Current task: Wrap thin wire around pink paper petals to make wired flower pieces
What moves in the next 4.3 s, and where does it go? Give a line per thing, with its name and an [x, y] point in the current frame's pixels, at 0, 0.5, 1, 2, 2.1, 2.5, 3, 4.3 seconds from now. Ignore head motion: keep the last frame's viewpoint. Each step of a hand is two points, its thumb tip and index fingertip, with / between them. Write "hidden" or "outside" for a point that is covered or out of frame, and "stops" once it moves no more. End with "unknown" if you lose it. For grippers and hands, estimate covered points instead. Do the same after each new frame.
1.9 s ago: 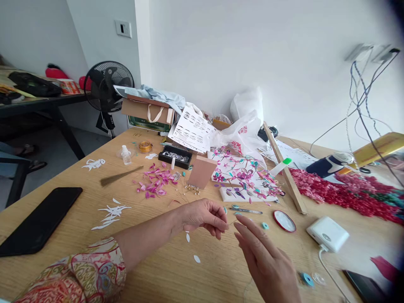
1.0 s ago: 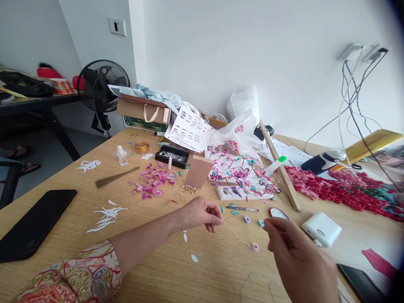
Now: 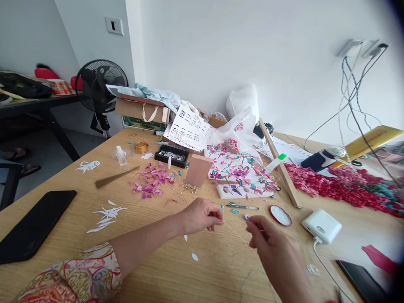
left hand: [223, 224]/[221, 226] [227, 230]/[222, 228] [223, 227]/[221, 232] [228, 231]/[223, 230] [224, 229]/[222, 234] [226, 227]/[221, 223] [227, 231]/[221, 227] [229, 232]/[223, 230]
right hand: [249, 223]/[246, 227] [242, 235]/[231, 226] [240, 223]/[239, 233] [237, 227]/[233, 235] [235, 226]/[234, 237] [248, 238]/[242, 226] [240, 234]/[230, 234] [237, 229]/[233, 237]

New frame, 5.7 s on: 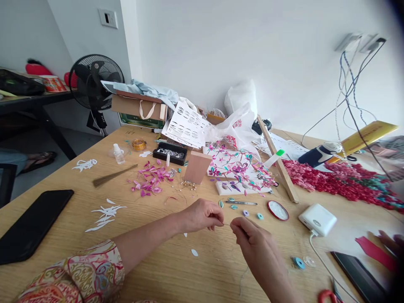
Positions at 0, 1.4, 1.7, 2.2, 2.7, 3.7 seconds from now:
pink paper petal on thin wire: [225, 224] [255, 227] [260, 217] [259, 235] [242, 227] [221, 223]
left hand: [224, 226]/[223, 228] [240, 222]/[231, 220] [238, 221]/[233, 219] [227, 212]/[226, 215] [241, 237]/[238, 248] [228, 227]/[234, 236]
right hand: [235, 223]/[232, 233] [278, 227]/[271, 235] [284, 224]/[273, 224] [279, 232]/[278, 245] [262, 233]/[258, 243] [238, 239]/[232, 239]

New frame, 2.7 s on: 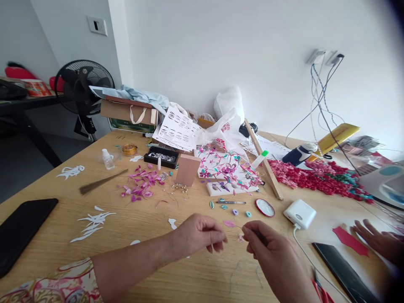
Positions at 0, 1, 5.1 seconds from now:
pink paper petal on thin wire: [229, 224] [209, 222] [189, 210]
red-handled scissors: [321, 290] [321, 290] [198, 237]
left hand: [226, 233]/[225, 244] [215, 224]/[221, 233] [189, 209]/[190, 215]
right hand: [246, 228]/[243, 238] [225, 236]/[220, 237] [196, 230]/[190, 253]

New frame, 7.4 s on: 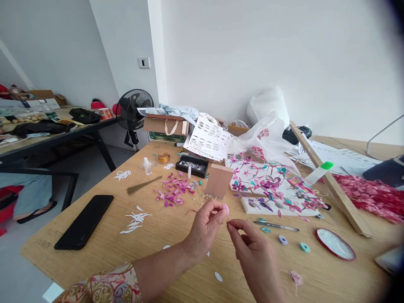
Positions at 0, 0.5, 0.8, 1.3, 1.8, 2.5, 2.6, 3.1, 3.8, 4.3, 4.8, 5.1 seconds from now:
pink paper petal on thin wire: [226, 210] [223, 219] [221, 216] [221, 221] [226, 223] [222, 223] [222, 224] [223, 220] [224, 221] [224, 226] stops
left hand: [227, 210]/[227, 215] [218, 201]/[225, 206] [223, 203]/[224, 211] [224, 210]/[224, 215] [228, 224]/[228, 227] [223, 223]/[218, 227] [224, 223]/[218, 227] [221, 216]/[221, 224] [218, 215]/[220, 224] [224, 224]/[220, 230] stops
right hand: [228, 225]/[226, 228] [238, 223]/[237, 227] [237, 219]/[234, 222] [237, 225]/[233, 225] [234, 226]/[230, 227] [233, 225]/[231, 229] [233, 225]/[232, 229] [239, 225]/[237, 226] [238, 225]/[237, 228] [235, 225]/[235, 230] stops

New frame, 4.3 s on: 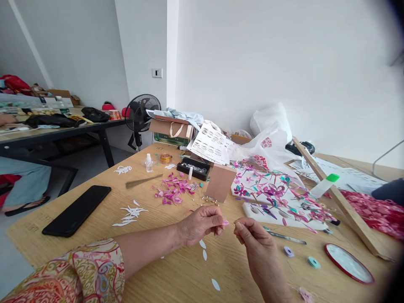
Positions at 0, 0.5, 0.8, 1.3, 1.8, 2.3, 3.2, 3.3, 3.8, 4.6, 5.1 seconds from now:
pink paper petal on thin wire: [225, 223] [226, 224] [225, 222] [224, 220] [221, 217] [221, 218] [219, 223] [219, 222] [225, 224] [228, 232] [227, 233]
left hand: [226, 218]/[221, 226] [226, 219]/[221, 227] [225, 217]/[219, 226] [224, 212]/[219, 227] [223, 213]/[216, 224] [220, 206]/[219, 223] [220, 207]/[222, 223] [222, 210]/[224, 224] [227, 224]/[225, 228] [231, 230]/[227, 235] [232, 233]/[225, 237]
right hand: [238, 224]/[236, 230] [238, 225]/[237, 229] [238, 224]/[236, 230] [239, 226]/[237, 229] [237, 229]/[233, 233] [241, 225]/[236, 229] [238, 227]/[235, 231] [238, 227]/[235, 231] [235, 224]/[233, 230] [245, 242]/[228, 234] [238, 236]/[231, 243]

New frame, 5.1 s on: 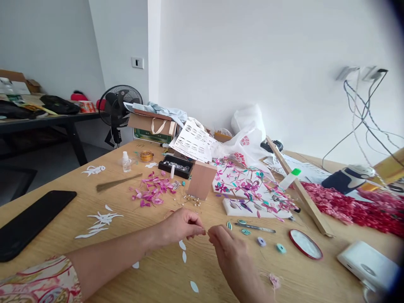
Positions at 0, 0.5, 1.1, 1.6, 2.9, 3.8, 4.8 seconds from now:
pink paper petal on thin wire: [206, 232] [203, 227] [205, 235] [203, 225] [204, 231] [201, 225] [203, 227]
left hand: [210, 231]/[204, 236] [206, 225]/[202, 230] [208, 233]/[204, 237] [205, 224]/[201, 230] stops
right hand: [217, 234]/[210, 242] [223, 227]/[220, 226] [215, 236]/[208, 239] [223, 224]/[222, 228] [213, 239]/[205, 228] [222, 229]/[220, 223] [218, 229]/[215, 225]

